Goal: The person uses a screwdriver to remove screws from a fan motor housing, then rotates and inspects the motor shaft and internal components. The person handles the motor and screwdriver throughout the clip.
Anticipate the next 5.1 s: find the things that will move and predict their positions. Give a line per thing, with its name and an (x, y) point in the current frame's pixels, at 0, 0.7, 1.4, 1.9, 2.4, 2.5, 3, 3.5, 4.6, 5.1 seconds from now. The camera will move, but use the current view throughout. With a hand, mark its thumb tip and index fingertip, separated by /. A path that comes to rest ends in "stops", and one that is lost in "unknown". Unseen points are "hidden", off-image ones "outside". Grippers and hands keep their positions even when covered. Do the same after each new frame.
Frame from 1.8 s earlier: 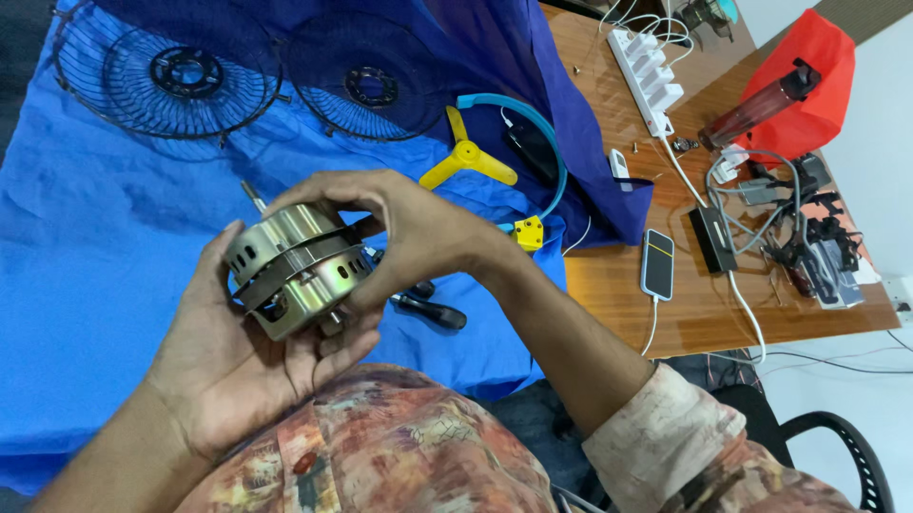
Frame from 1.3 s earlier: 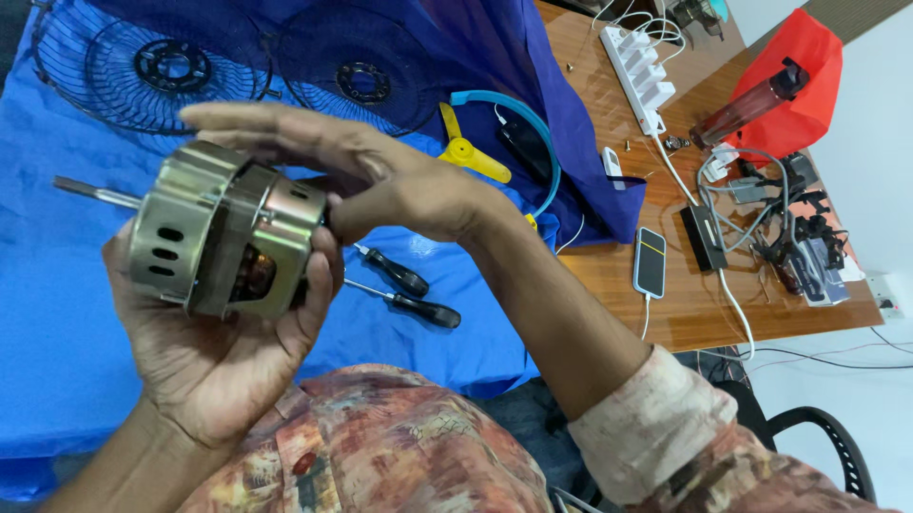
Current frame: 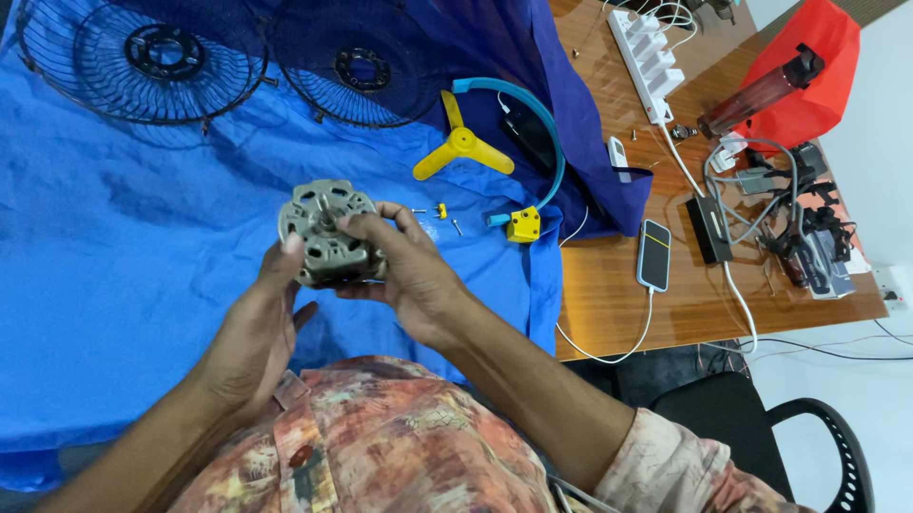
metal fan motor: (330, 235) (408, 282) (409, 254) (406, 253) (410, 241) (406, 240) (392, 256) (389, 259) (369, 254) (363, 258)
left hand: (287, 251)/(319, 233) (333, 268)/(322, 253) (315, 273)/(318, 269) (292, 254)/(287, 256) (164, 291)/(153, 292) (179, 262)/(167, 263) (341, 218)/(342, 206) (335, 218)/(338, 213) (312, 217)/(317, 216) (303, 220)/(305, 215)
right hand: (347, 221)/(356, 213) (415, 278)/(383, 251) (424, 256)/(382, 216) (421, 252)/(380, 216) (421, 238)/(387, 205) (418, 237)/(383, 205) (401, 250)/(358, 212) (396, 246)/(349, 213) (379, 226)/(319, 214) (370, 227)/(303, 220)

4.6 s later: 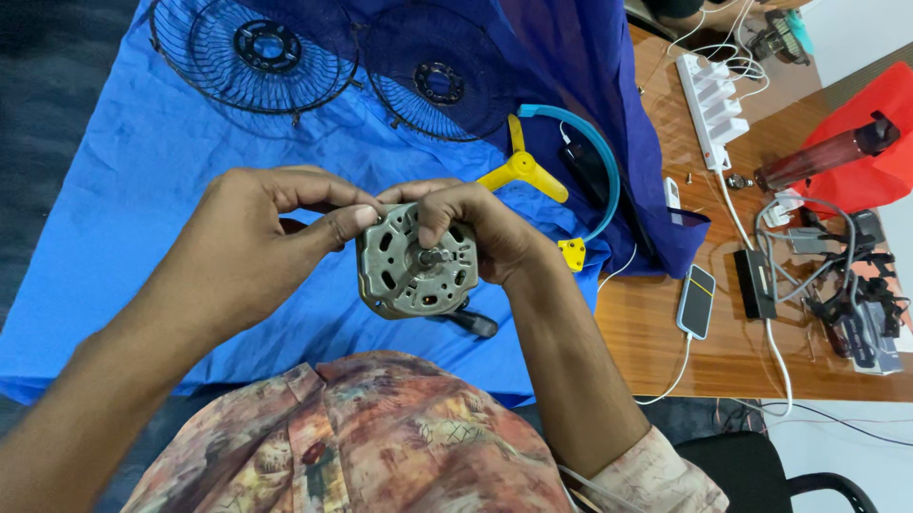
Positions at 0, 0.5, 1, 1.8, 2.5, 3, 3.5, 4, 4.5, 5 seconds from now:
left hand: (370, 217)/(374, 215) (361, 218)/(362, 213) (362, 233)/(361, 234) (343, 237)/(343, 234) (356, 223)/(369, 222) (359, 225)/(359, 237) (352, 221)/(358, 231) (355, 217)/(361, 218) (364, 234)/(363, 231) (357, 232)/(356, 225)
right hand: (432, 233)/(373, 211) (423, 233)/(356, 216) (424, 239)/(353, 227) (409, 241)/(350, 234) (442, 234)/(359, 219) (427, 246)/(360, 223) (430, 241)/(361, 217) (433, 238)/(361, 212) (441, 248)/(371, 222) (444, 244)/(375, 221)

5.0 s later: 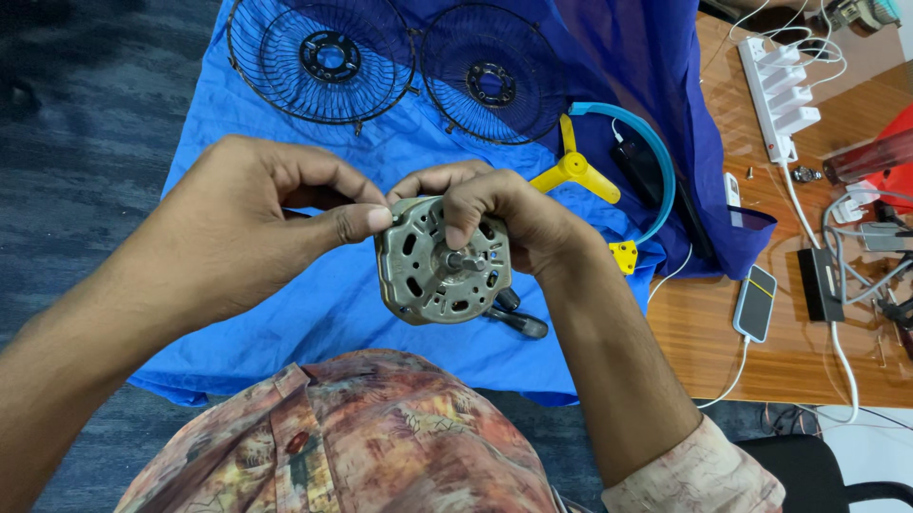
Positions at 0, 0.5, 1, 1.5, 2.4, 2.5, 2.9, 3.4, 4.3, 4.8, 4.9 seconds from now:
metal fan motor: (442, 259) (439, 254) (434, 259) (431, 263) (427, 255) (435, 251) (458, 241) (461, 258) (460, 257) (446, 251) (444, 247)
small silver nut: (394, 219) (390, 216) (385, 212) (388, 216) (387, 202) (387, 200) (411, 185) (414, 201) (415, 199) (400, 196) (397, 192)
left hand: (371, 224)/(373, 217) (376, 210)/(368, 203) (374, 207)/(385, 210) (379, 218)/(393, 218) (353, 212)/(362, 211) (368, 205)/(379, 196) (380, 194)/(413, 167) (394, 201)/(411, 190) (403, 197)/(417, 185) (380, 197)/(395, 187) (378, 190)/(390, 176)
right hand: (465, 237)/(395, 213) (455, 225)/(394, 205) (447, 226)/(384, 208) (451, 230)/(382, 207) (439, 228)/(366, 204) (451, 212)/(376, 196) (487, 205)/(394, 178) (499, 219)/(397, 193) (500, 220)/(401, 193) (483, 227)/(387, 194) (475, 222)/(380, 190)

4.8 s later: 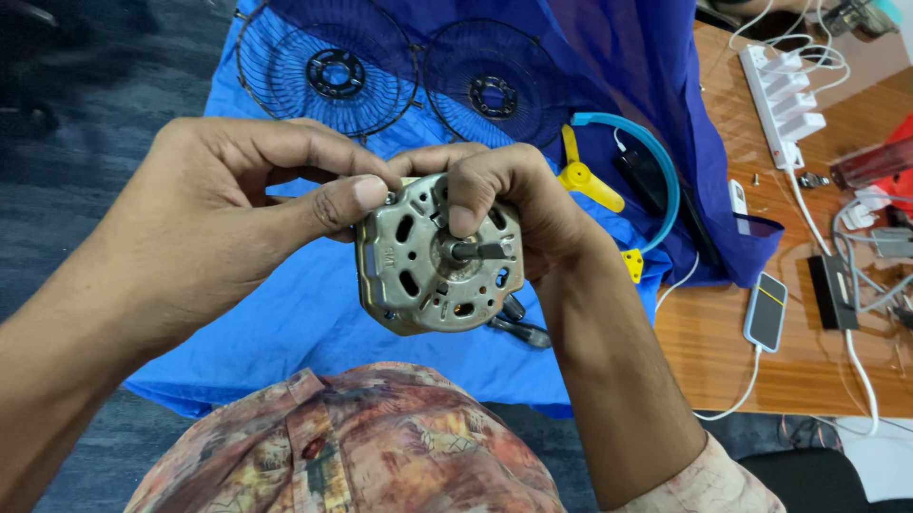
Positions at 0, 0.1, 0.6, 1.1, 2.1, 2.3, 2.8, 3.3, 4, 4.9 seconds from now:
small silver nut: (391, 198) (388, 194) (384, 200) (388, 196) (390, 186) (390, 186) (391, 182) (390, 186) (383, 187) (380, 178)
left hand: (371, 198)/(386, 189) (368, 191)/(381, 178) (363, 200)/(377, 195) (368, 191)/(382, 190) (369, 179)/(384, 175) (373, 174)/(383, 172) (368, 183)/(397, 166) (375, 180)/(393, 167) (358, 185)/(390, 180) (337, 149)/(384, 157)
right hand: (474, 229)/(380, 198) (465, 223)/(372, 194) (465, 219)/(370, 201) (471, 218)/(379, 195) (484, 203)/(386, 188) (483, 220)/(377, 185) (486, 203)/(388, 184) (490, 206)/(387, 190) (484, 219)/(384, 191) (484, 203)/(384, 187)

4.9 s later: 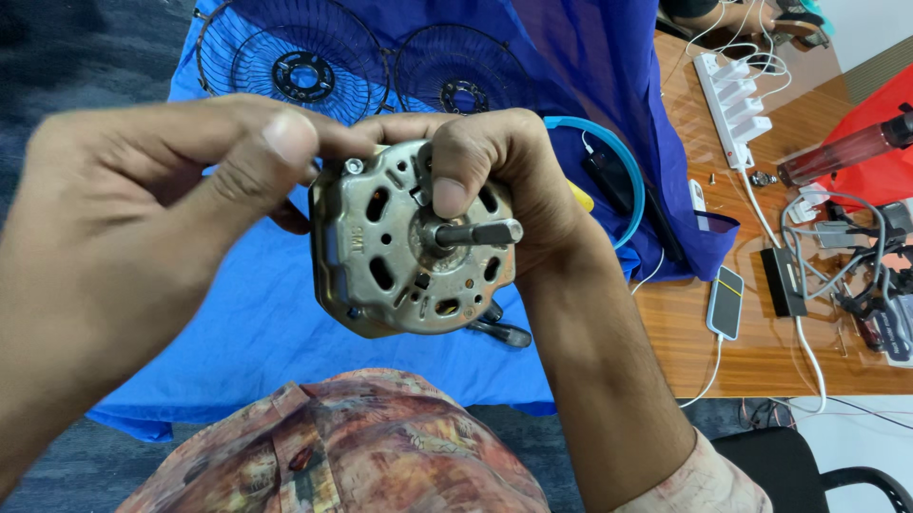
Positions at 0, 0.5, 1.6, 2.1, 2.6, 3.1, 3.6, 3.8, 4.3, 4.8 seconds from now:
metal fan motor: (411, 238) (417, 233) (410, 217) (399, 225) (391, 229) (387, 236) (379, 238) (373, 234) (369, 241) (367, 239)
left hand: (309, 133)/(357, 144) (260, 147)/(341, 84) (400, 373)/(336, 109) (404, 336)/(350, 142) (405, 326)/(362, 161) (416, 319)/(342, 141) (409, 314)/(341, 163) (406, 319)/(364, 176) (408, 321)/(338, 157) (410, 313)/(340, 175)
right hand: (461, 189)/(357, 177) (460, 186)/(352, 162) (440, 165)/(437, 164) (424, 176)/(428, 175) (415, 187)/(414, 192) (408, 197)/(404, 198) (400, 196)/(402, 197) (397, 191)/(399, 193) (386, 197)/(384, 196) (387, 201)/(388, 204)

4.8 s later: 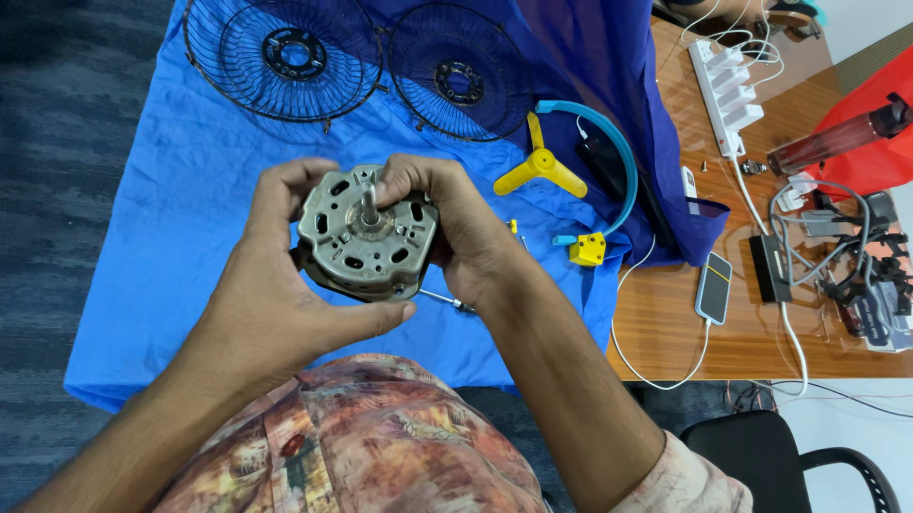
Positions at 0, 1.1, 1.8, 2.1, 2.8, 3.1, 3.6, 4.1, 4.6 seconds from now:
metal fan motor: (365, 232) (364, 236) (346, 226) (339, 225) (343, 231) (335, 231) (336, 235) (343, 231) (360, 200)
left hand: (410, 308)/(337, 166) (408, 314)/(334, 148) (391, 300)/(336, 162) (393, 293)/(310, 160) (361, 291)/(314, 196) (368, 287)/(291, 168) (362, 288)/(298, 194) (343, 295)/(281, 181) (256, 213)/(297, 237)
right hand: (385, 193)/(387, 196) (382, 202)/(379, 199) (361, 208)/(346, 175) (325, 216)/(340, 174) (319, 237)/(360, 178) (309, 235)/(352, 175) (309, 252)/(349, 187) (320, 257)/(350, 198) (334, 226)/(414, 131)

